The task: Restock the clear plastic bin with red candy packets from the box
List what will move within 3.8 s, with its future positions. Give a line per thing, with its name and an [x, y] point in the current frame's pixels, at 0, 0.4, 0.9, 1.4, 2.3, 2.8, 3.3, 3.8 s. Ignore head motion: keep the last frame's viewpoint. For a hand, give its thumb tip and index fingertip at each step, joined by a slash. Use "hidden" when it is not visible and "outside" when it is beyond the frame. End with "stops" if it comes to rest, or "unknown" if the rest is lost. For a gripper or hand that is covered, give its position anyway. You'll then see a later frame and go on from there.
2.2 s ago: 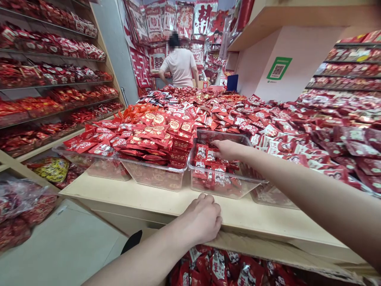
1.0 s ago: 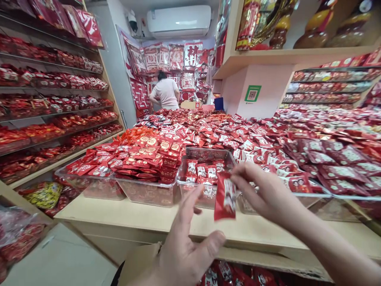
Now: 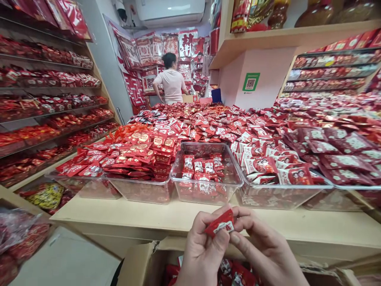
red candy packet: [221, 225] [204, 131] hidden hidden hidden hidden hidden hidden
left hand: [226, 232]/[225, 228] [209, 133]/[199, 121] [206, 157]/[204, 155] [208, 169]/[207, 163] [203, 163]/[201, 159] [201, 165]/[198, 161] [201, 166]/[198, 161] [201, 168]/[199, 161]
right hand: [234, 238]/[233, 237] [211, 138]/[212, 137] [211, 173]/[203, 164] [211, 161]/[210, 161] [210, 169]/[208, 161] [210, 170]/[208, 160] stops

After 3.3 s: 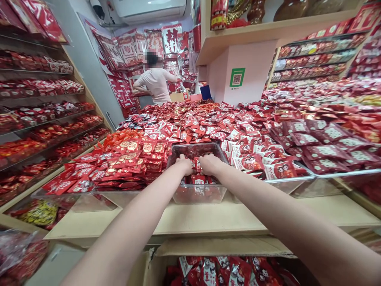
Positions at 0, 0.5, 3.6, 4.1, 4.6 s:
right hand: [202, 173]/[201, 163] [203, 174]/[202, 164] [203, 176]/[200, 177] [205, 182]/[201, 182] [203, 181]/[199, 180]

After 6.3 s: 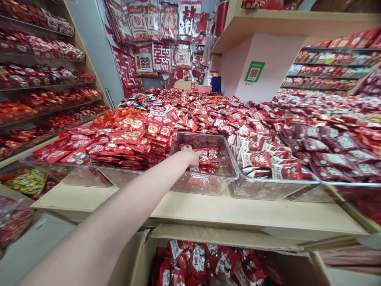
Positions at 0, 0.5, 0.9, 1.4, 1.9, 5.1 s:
red candy packet: hidden [236, 246] [254, 229] [220, 223] [213, 227] hidden
left hand: [198, 163]/[199, 153] [202, 153]/[203, 148] [257, 218]/[256, 195] [221, 232]/[217, 212] [213, 237]/[205, 212] [198, 168]/[195, 164]

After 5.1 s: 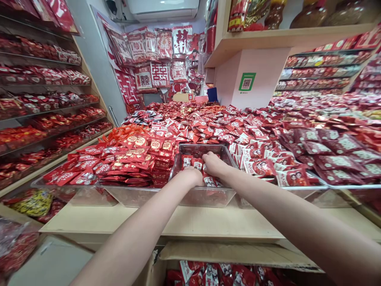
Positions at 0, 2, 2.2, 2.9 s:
left hand: [204, 179]/[200, 175] [202, 172]/[200, 167] [201, 174]/[200, 170] [199, 177]/[198, 173]
right hand: [207, 167]/[204, 161] [203, 175]/[201, 172] [202, 178]/[198, 174] [201, 173]/[198, 171]

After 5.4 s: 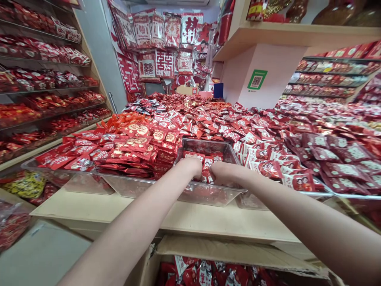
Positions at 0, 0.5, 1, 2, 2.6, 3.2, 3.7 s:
red candy packet: hidden hidden hidden hidden outside [236, 242] [238, 236]
left hand: [206, 182]/[204, 162] [206, 179]/[204, 163] [204, 166]/[203, 161] [209, 149]/[212, 148] outside/[248, 262] [229, 225]/[236, 223] [244, 248]/[229, 209]
right hand: [221, 185]/[217, 185] [211, 170]/[208, 167] [211, 161]/[208, 162] unknown

